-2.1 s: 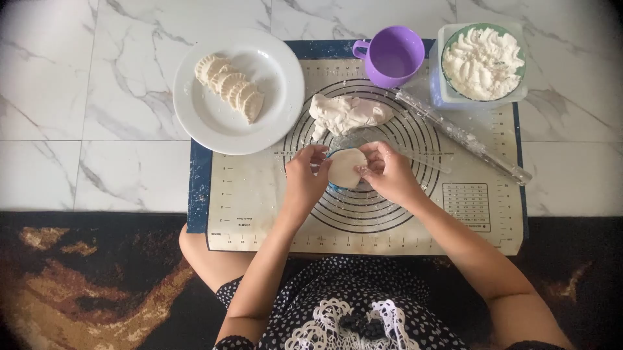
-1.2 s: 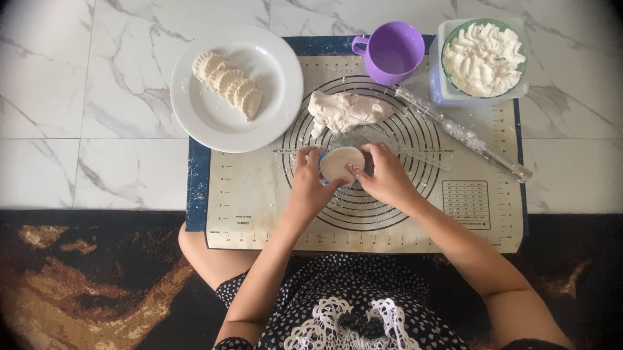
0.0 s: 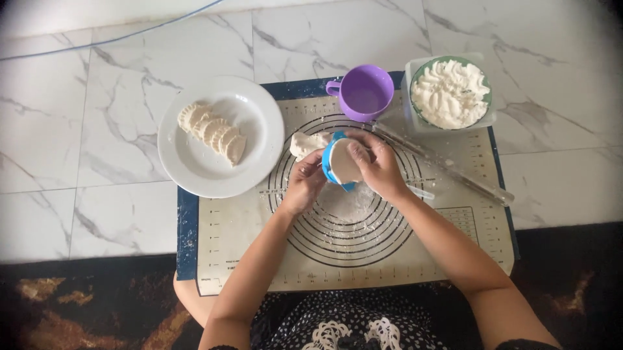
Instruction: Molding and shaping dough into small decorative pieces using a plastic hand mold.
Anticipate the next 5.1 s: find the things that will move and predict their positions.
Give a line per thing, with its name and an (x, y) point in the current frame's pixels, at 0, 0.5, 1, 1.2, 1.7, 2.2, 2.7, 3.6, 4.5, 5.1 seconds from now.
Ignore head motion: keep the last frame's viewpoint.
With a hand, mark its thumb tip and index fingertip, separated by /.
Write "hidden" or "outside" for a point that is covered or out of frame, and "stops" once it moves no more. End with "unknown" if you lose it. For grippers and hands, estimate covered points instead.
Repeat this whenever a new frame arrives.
blue plastic dumpling mold: (334, 161) (334, 171) (338, 171) (350, 178) (360, 182) (333, 162) (321, 158) (309, 147) stops
small white dumpling dough piece: (346, 160) (342, 160) (340, 163) hidden hidden hidden hidden (311, 141) stops
left hand: (330, 171)/(337, 151) (335, 186)/(333, 152) (348, 177)/(344, 164) (356, 188)/(348, 174) (358, 193)/(346, 173) (327, 166)/(327, 154) (312, 161)/(317, 148) (305, 153)/(304, 136) (302, 152)/(301, 136) (302, 147)/(305, 135)
right hand: (349, 146)/(344, 135) (337, 151)/(340, 140) (363, 151)/(337, 150) (375, 152)/(350, 162) (385, 149)/(365, 167) (342, 151)/(336, 139) (334, 158)/(326, 149) (326, 173)/(334, 167) (324, 169)/(328, 153) (323, 171)/(327, 153)

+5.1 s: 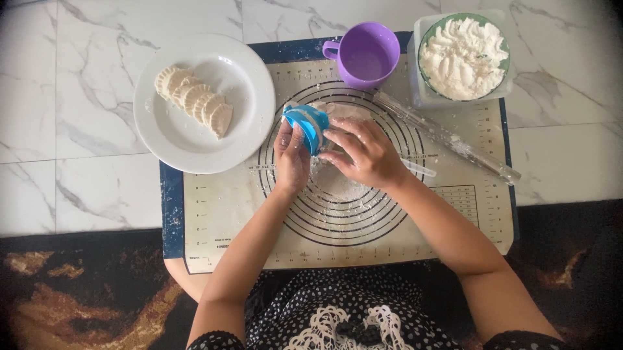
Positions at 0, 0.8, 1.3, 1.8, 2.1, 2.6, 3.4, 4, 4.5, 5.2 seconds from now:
blue plastic dumpling mold: (307, 126) (306, 126) (304, 129) (307, 131) (313, 132) (313, 136) (316, 143) (317, 141) (323, 142) (326, 144)
small white dumpling dough piece: (310, 122) (308, 120) (304, 128) (304, 129) (311, 130) (314, 134) (324, 138) (329, 136) hidden hidden
left hand: (298, 126)/(301, 111) (295, 124)/(297, 110) (286, 127)/(302, 115) (320, 146)/(311, 109) (319, 155)/(318, 117) (305, 160)/(315, 106) (307, 163)/(320, 110) (326, 161)/(325, 108) (327, 154)/(331, 113) (332, 159)/(335, 117)
right hand: (322, 153)/(326, 133) (320, 148)/(323, 134) (343, 127)/(340, 126) (322, 142)/(327, 128) (322, 147)/(327, 134) (323, 140)/(330, 126) (313, 144)/(327, 116) (327, 142)/(336, 120) stops

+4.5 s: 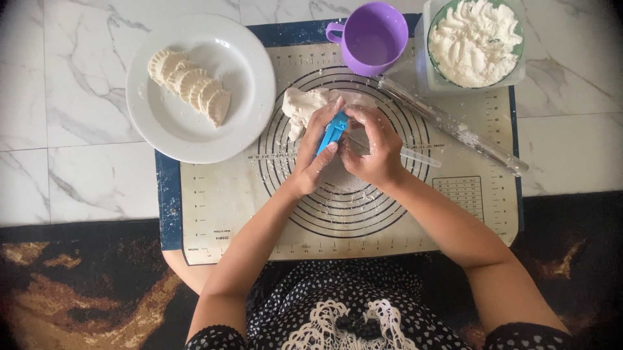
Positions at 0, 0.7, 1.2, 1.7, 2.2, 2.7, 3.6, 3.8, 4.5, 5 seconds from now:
blue plastic dumpling mold: (333, 133) (337, 135) (336, 136) (330, 132) (329, 131) (326, 130) (128, 158) (130, 161) (223, 150) (267, 146)
small white dumpling dough piece: hidden hidden (351, 127) (343, 126) (346, 124) (358, 121) (223, 98) (229, 106) (215, 119) (215, 119)
translucent plastic knife: (408, 154) (408, 154) (408, 154) (408, 154) (408, 154) (408, 154) (408, 154) (408, 154) (385, 193) (376, 208)
left hand: (338, 146)/(343, 102) (342, 152)/(346, 107) (343, 155)/(347, 110) (334, 151)/(338, 104) (332, 150)/(336, 103) (329, 147)/(334, 99) (110, 178)/(90, 168) (112, 176)/(91, 166) (212, 163)/(208, 122) (265, 156)/(258, 120)
right hand: (338, 133)/(347, 108) (338, 134)/(348, 107) (332, 133)/(346, 109) (328, 137)/(341, 108) (330, 134)/(343, 103) (344, 124)/(344, 104) (240, 123)/(189, 90) (232, 134)/(200, 116) (321, 151)/(324, 143) (372, 155)/(376, 144)

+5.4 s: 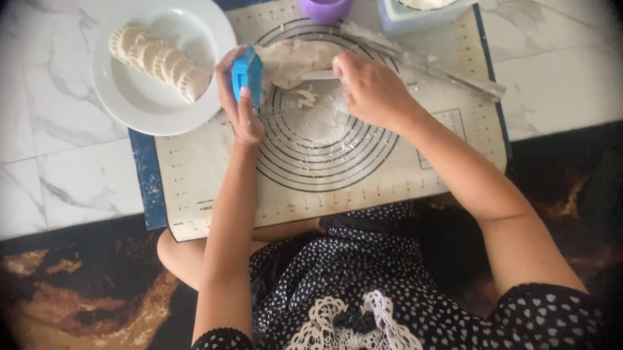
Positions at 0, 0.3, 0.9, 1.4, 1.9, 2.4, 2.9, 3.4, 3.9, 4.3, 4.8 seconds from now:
blue plastic dumpling mold: (247, 78) (271, 78) (267, 73) (270, 74) (273, 76) (272, 82) (252, 69) (253, 77) (256, 85) (263, 93) (244, 80)
translucent plastic knife: (339, 74) (307, 55) (305, 67) (305, 67) (306, 75) (334, 68) (336, 71) (339, 71) (335, 72) stops
left hand: (250, 92)/(241, 50) (275, 97)/(264, 51) (255, 97)/(270, 41) (267, 86)/(265, 43) (265, 83)/(277, 46) (266, 85)/(286, 55) (235, 73)/(263, 42) (235, 81)/(269, 41) (246, 75)/(277, 62) (242, 66)/(282, 71) (227, 65)/(262, 52)
right hand: (356, 82)/(345, 72) (320, 58)/(296, 46) (317, 66)/(304, 55) (311, 71)/(303, 62) (315, 62)/(298, 56) (304, 52)/(289, 60) (304, 61)/(288, 63) (309, 60)/(289, 56) (301, 61)/(281, 60) (296, 62)/(283, 68) (284, 71)/(288, 71)

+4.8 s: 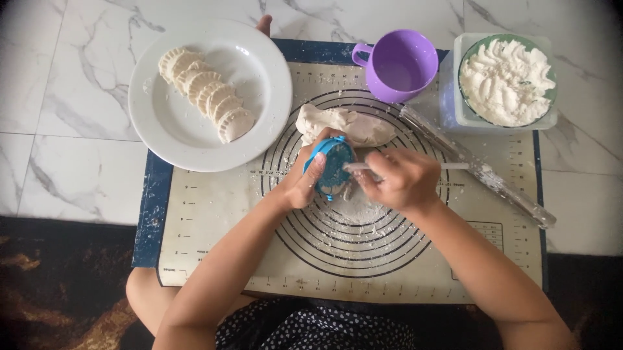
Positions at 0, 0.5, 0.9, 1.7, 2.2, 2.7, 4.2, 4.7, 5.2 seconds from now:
translucent plastic knife: (404, 166) (407, 167) (403, 169) (417, 172) (405, 173) (401, 173) (404, 171) (402, 173) (393, 175)
left hand: (323, 154)/(353, 140) (345, 174)/(358, 143) (322, 164)/(351, 140) (343, 168)/(359, 146) (333, 154)/(357, 147) (332, 155)/(351, 138) (335, 178)/(349, 134) (330, 163)/(347, 132) (327, 147)/(351, 137)
right hand: (367, 162)/(371, 161) (374, 153)/(373, 157) (365, 167)/(371, 168) (364, 172)/(362, 167) (347, 182)/(353, 173) (353, 177)/(351, 178) (343, 178)/(354, 174) (341, 176)/(354, 167) (336, 186)/(348, 185)

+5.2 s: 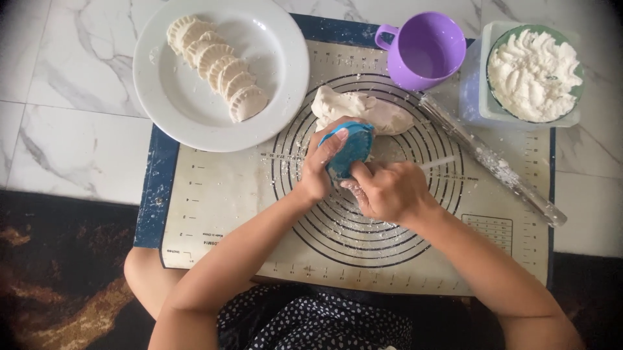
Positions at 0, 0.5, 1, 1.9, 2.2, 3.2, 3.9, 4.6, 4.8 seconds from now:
blue plastic dumpling mold: (348, 149) (345, 145) (340, 152) (355, 160) (350, 150) (349, 145) (345, 149) stops
left hand: (347, 136)/(371, 128) (356, 161)/(366, 118) (360, 173)/(355, 116) (363, 177)/(378, 135) (357, 162)/(377, 127) (353, 157)/(370, 121) (344, 151)/(365, 121) (345, 153)/(369, 126) (348, 153)/(372, 130)
right hand: (349, 177)/(360, 177) (357, 171)/(370, 169) (361, 168)/(372, 167) (374, 175)/(355, 178) (375, 168)/(355, 172) (367, 163)/(357, 167) (361, 163)/(353, 163) (365, 171)/(357, 174) (364, 171)/(354, 176)

